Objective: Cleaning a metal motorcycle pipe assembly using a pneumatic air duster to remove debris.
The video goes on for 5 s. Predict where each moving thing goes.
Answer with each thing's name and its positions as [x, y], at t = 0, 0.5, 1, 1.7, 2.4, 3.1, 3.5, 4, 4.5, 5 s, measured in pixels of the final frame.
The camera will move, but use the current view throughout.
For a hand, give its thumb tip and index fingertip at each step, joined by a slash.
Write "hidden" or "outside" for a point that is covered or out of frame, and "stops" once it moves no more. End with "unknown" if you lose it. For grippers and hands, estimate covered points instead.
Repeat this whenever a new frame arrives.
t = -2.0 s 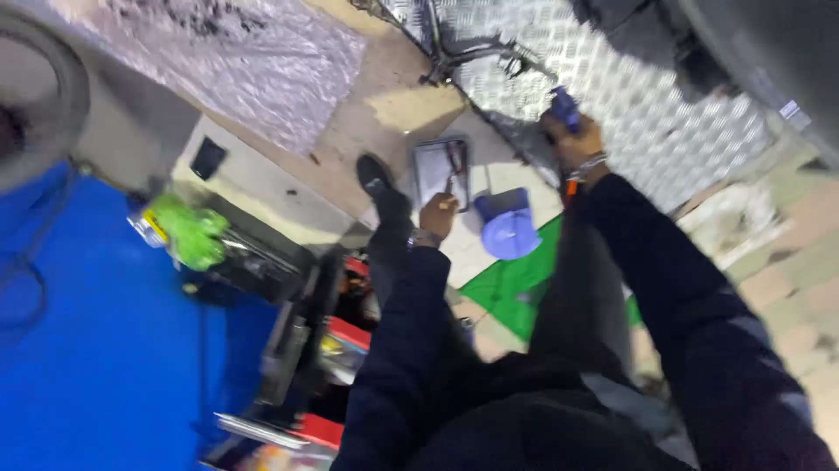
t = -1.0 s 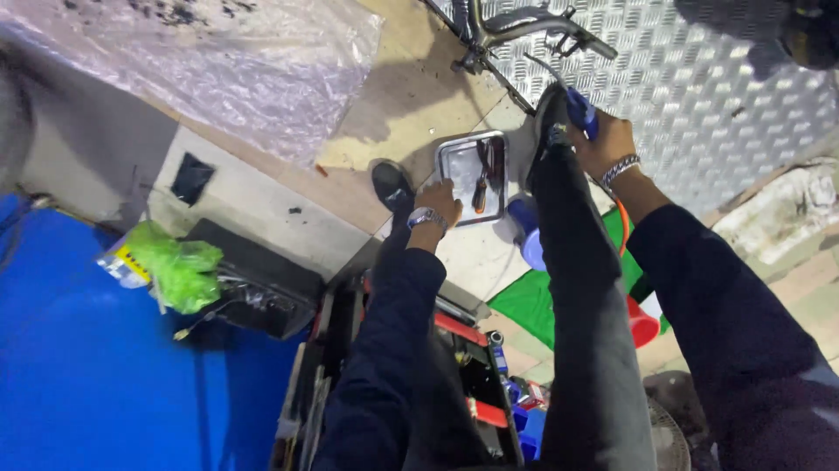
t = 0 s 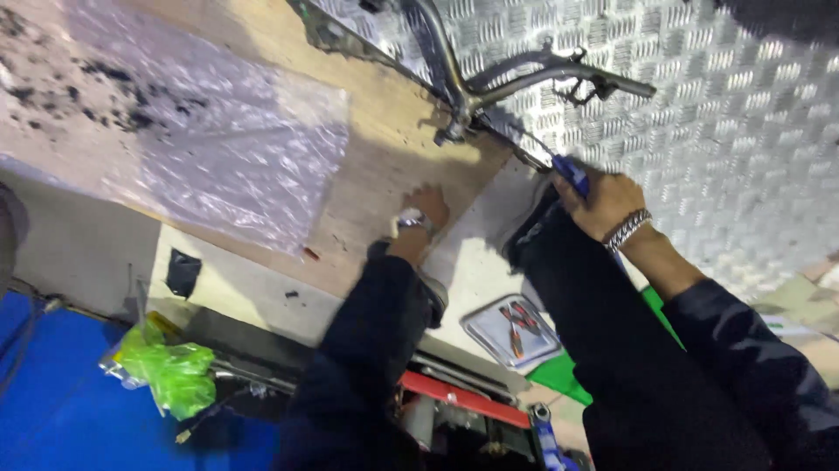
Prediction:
blue air duster gun with orange hose: [572, 175] [554, 156] [565, 118] [543, 123] [531, 44] outside outside outside outside [553, 167]
metal motorcycle handlebar: [467, 103] [475, 94] [512, 23] [523, 15] [502, 19] outside outside outside [498, 16] [475, 70]
left hand: [445, 204]/[439, 192] [465, 123]/[449, 126] [472, 85]/[453, 54] [452, 97]/[464, 43] [474, 57]/[465, 30] [477, 71]/[468, 59] [475, 70]/[468, 66] [477, 68]/[471, 49] outside outside
right hand: [558, 181]/[570, 168] [543, 167]/[559, 168] [550, 129]/[563, 141] [533, 132]/[548, 124] [513, 58]/[532, 67] outside outside outside outside/[537, 24] [525, 176]/[539, 185]

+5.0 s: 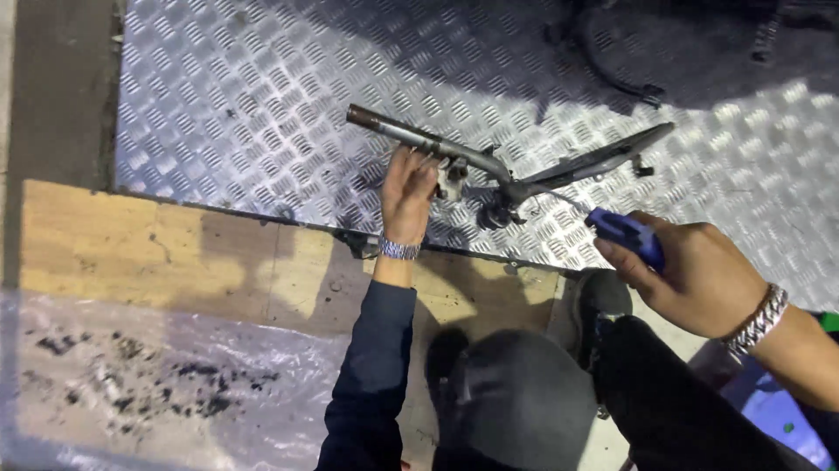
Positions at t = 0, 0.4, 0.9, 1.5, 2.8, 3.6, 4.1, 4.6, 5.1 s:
blue air duster gun with orange hose: [625, 235] [588, 276] [566, 294] [517, 270] [562, 290] [588, 313] [609, 304] [604, 291] [557, 298]
metal motorcycle handlebar: [514, 188] [507, 221] [514, 221] [503, 218] [516, 228] [522, 245] [525, 239] [524, 235] [507, 222]
left hand: [434, 171]/[421, 137] [461, 218]/[445, 181] [462, 226]/[442, 181] [466, 228]/[440, 180] [465, 230]/[444, 189] [497, 287]/[472, 233] [496, 281]/[469, 227] [489, 272]/[466, 218] [445, 202]/[431, 159]
right hand: [605, 254]/[622, 258] [567, 293]/[603, 293] [547, 309]/[590, 321] [500, 286]/[535, 290] [542, 308]/[585, 323] [564, 328]/[621, 341] [585, 320]/[636, 344] [579, 302]/[634, 322] [545, 308]/[572, 306]

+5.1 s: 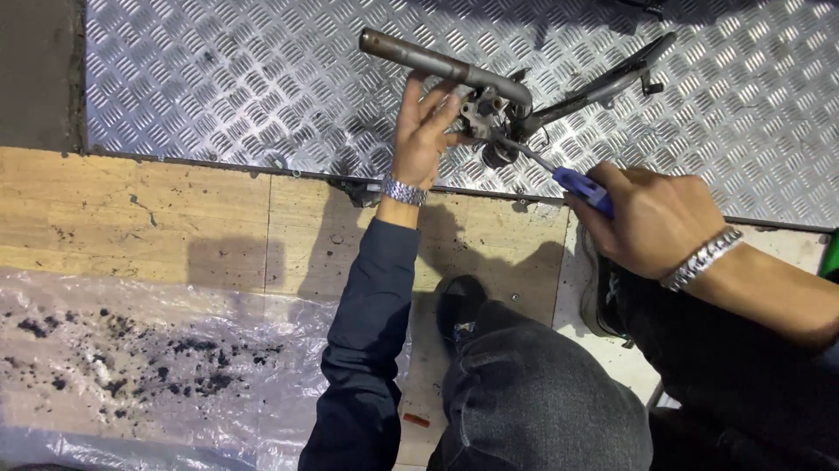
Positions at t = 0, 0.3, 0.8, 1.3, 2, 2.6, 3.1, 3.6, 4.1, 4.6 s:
blue air duster gun with orange hose: [585, 191] [635, 196] [717, 139] [725, 121] [666, 146] [647, 158] [636, 148] [623, 162] [617, 152] [602, 130]
metal motorcycle handlebar: [523, 120] [558, 105] [666, 86] [674, 78] [667, 94] [625, 100] [608, 106] [597, 110] [622, 102] [609, 101]
left hand: [456, 101]/[436, 60] [489, 32]/[478, 10] outside outside outside outside [468, 0]/[459, 14] [452, 20]/[446, 28] [463, 12]/[465, 25] [442, 20]/[451, 30]
right hand: [573, 202]/[601, 200] [620, 209]/[645, 186] [698, 146]/[701, 150] [709, 120]/[661, 163] [656, 167]/[697, 161] [637, 177]/[642, 163] [623, 171]/[624, 159] [615, 184]/[620, 165] [608, 176]/[613, 160] [591, 141]/[588, 137]

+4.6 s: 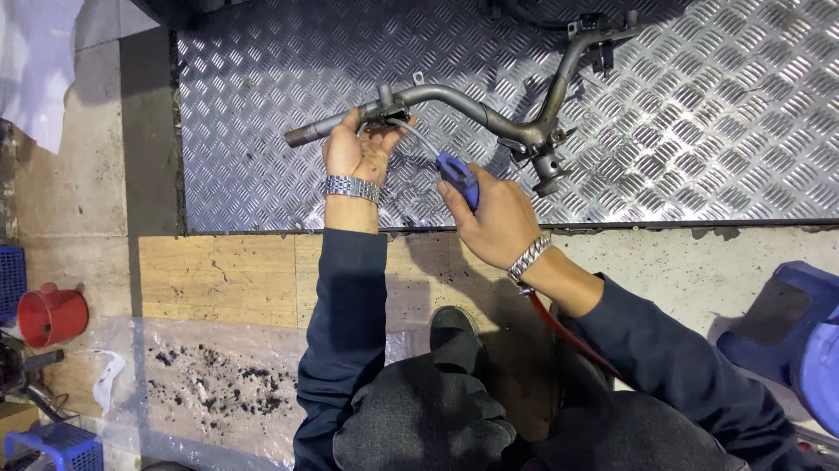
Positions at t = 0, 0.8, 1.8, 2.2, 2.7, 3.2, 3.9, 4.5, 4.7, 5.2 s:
blue air duster gun with orange hose: [459, 179] [471, 187] [586, 181] [594, 141] [595, 210] [584, 237] [588, 245] [580, 255] [591, 254] [594, 219]
metal motorcycle handlebar: [531, 133] [537, 118] [526, 149] [522, 148] [518, 149] [509, 149] [516, 164] [515, 162] [518, 159] [515, 115]
left hand: [350, 111]/[366, 113] [369, 120]/[386, 124] [396, 145]/[403, 145] [395, 133]/[402, 135] [405, 136]/[395, 124] [493, 151]/[495, 147] [503, 190]/[502, 150] [505, 189]/[505, 150] [506, 186]/[505, 151] [511, 154]/[504, 123]
right hand: [438, 193]/[459, 185] [469, 213]/[483, 192] [573, 195]/[594, 188] [573, 153]/[595, 147] [581, 218]/[600, 220] [570, 233]/[580, 250] [575, 245]/[582, 264] [561, 257]/[567, 272] [573, 253]/[573, 261] [576, 224]/[593, 230]

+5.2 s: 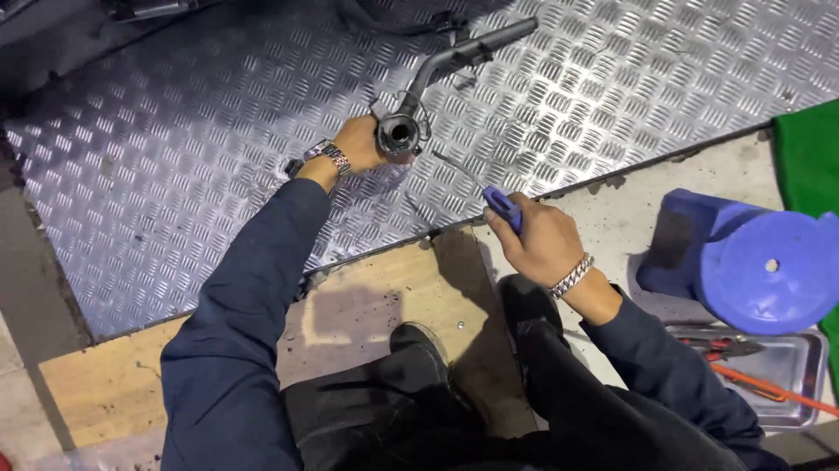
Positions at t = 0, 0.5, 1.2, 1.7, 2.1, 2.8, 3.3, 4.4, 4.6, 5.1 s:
blue air duster gun with orange hose: [503, 208] [455, 201] [467, 195] [455, 191] [462, 175] [444, 123] [486, 177] [462, 194] [476, 186] [497, 160]
left hand: [412, 160]/[396, 129] [415, 158]/[395, 126] [416, 158]/[392, 126] [416, 157]/[386, 125] [416, 157]/[382, 132] [422, 159]/[388, 131] [403, 165]/[380, 124] [362, 157]/[361, 119] [366, 154]/[365, 116] [400, 155]/[377, 123]
right hand: [488, 219]/[506, 217] [447, 215]/[461, 203] [458, 219]/[472, 203] [444, 207]/[461, 193] [448, 191]/[465, 177] [435, 151]/[455, 154] [474, 199]/[492, 185] [459, 213]/[470, 194] [464, 202]/[482, 189] [483, 167]/[495, 178]

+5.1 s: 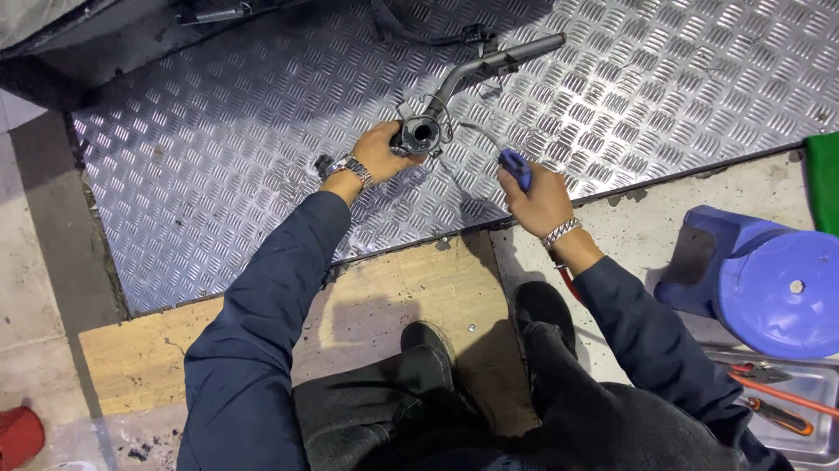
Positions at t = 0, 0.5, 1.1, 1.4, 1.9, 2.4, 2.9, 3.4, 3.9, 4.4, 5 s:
blue air duster gun with orange hose: [515, 169] [507, 150] [496, 153] [508, 122] [534, 89] [570, 139] [562, 131] [561, 127] [545, 139] [549, 132] [584, 96]
metal motorcycle handlebar: [425, 124] [422, 126] [422, 131] [421, 133] [423, 131] [455, 185] [461, 194] stops
left hand: [423, 160]/[405, 130] [421, 165]/[401, 135] [419, 157]/[403, 144] [418, 157]/[405, 144] [425, 154]/[412, 136] [456, 211]/[443, 171] [458, 216]/[452, 179] [457, 215]/[451, 179] [457, 220]/[448, 180] [454, 216]/[444, 183] [447, 215]/[443, 182]
right hand: [501, 174]/[512, 186] [487, 157]/[504, 171] [480, 160]/[495, 172] [491, 130]/[505, 137] [520, 93]/[535, 110] [555, 150]/[572, 153] [552, 147]/[569, 138] [550, 140]/[564, 133] [541, 155]/[553, 149] [545, 154]/[562, 149] [590, 122]/[606, 106]

